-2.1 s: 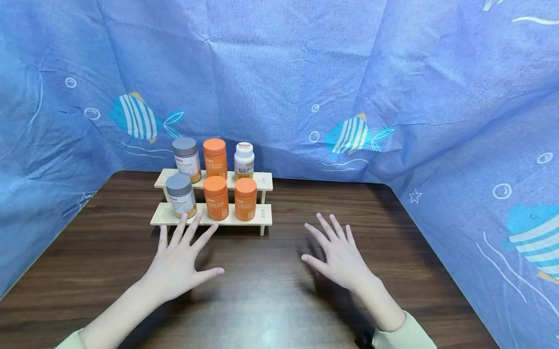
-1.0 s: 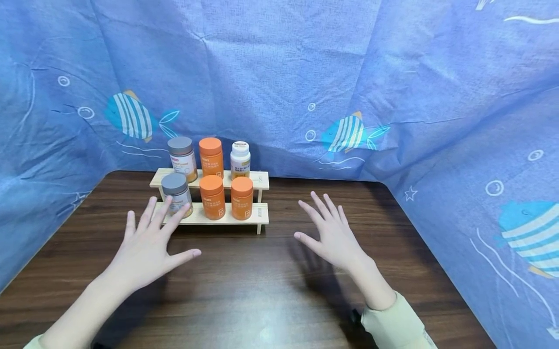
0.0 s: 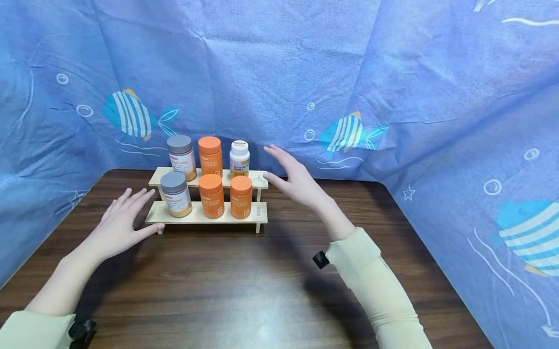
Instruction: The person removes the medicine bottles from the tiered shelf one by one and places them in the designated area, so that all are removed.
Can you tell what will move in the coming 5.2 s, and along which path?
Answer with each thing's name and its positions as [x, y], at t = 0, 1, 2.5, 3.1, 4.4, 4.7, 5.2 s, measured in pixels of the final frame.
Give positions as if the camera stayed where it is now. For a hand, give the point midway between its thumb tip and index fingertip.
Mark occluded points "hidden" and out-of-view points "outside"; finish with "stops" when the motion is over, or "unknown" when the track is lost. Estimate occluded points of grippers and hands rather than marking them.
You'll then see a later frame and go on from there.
small white medicine bottle: [239, 159] [239, 159] [258, 159] [274, 164] [295, 185] stops
right hand: [263, 161] [238, 147] [257, 143] [277, 148] [300, 175] [301, 179] [301, 181]

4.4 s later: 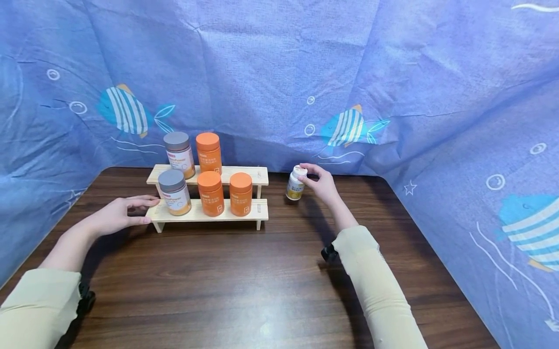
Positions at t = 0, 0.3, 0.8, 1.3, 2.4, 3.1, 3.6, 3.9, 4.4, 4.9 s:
right hand: [300, 171] [301, 175] [301, 177] [302, 173] [287, 153] [257, 137] [234, 134] [223, 132] [212, 135] [204, 140]

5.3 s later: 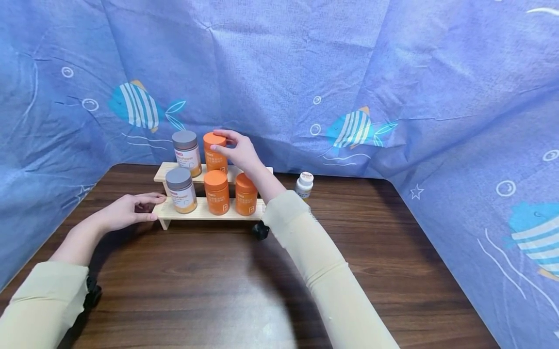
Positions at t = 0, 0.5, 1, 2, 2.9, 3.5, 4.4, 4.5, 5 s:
orange medicine bottle: [216, 152] [218, 152] [226, 146] [249, 141] [282, 146] [312, 154] [331, 173] [331, 174] [330, 182]
right hand: [210, 137] [212, 136] [221, 128] [249, 121] [287, 126] [320, 136] [340, 158] [340, 161] [338, 170]

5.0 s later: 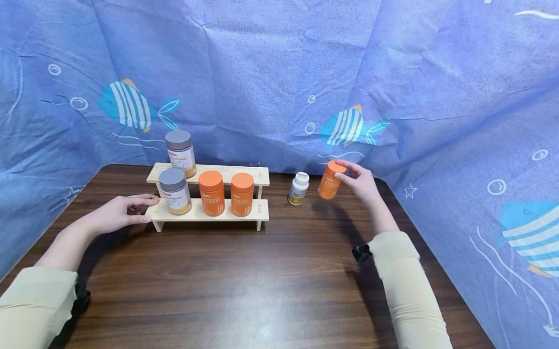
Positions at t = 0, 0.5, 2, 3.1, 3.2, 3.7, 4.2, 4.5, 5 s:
right hand: [337, 168] [333, 175] [335, 176] [324, 155] [322, 152] [306, 138] [277, 123] [252, 121] [213, 123]

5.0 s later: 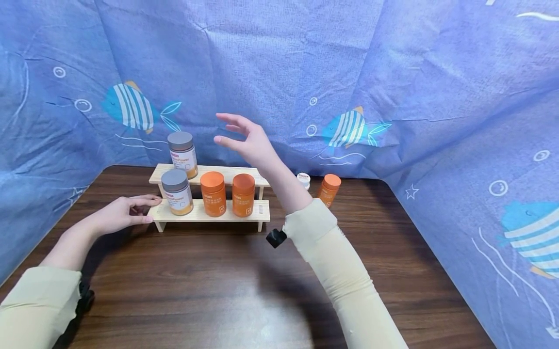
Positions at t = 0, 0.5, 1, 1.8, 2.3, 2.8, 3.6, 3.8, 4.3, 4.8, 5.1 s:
gray-lidded medicine bottle: [183, 154] [183, 154] [183, 154] [182, 155] [183, 155] [187, 152] [216, 139] [228, 136] [258, 136] [288, 136] [308, 139]
right hand: [214, 126] [192, 129] [186, 139] [174, 141] [176, 143] [180, 136] [212, 122] [225, 120] [259, 119] [294, 119] [315, 122]

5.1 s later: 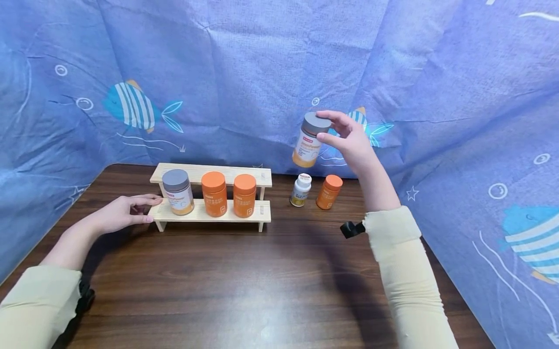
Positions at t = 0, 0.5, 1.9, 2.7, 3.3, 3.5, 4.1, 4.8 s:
gray-lidded medicine bottle: [310, 140] [344, 148] [357, 190] [353, 195] stops
right hand: [318, 123] [352, 135] [364, 180] [360, 186] [361, 182] [358, 177] [338, 168] [300, 171]

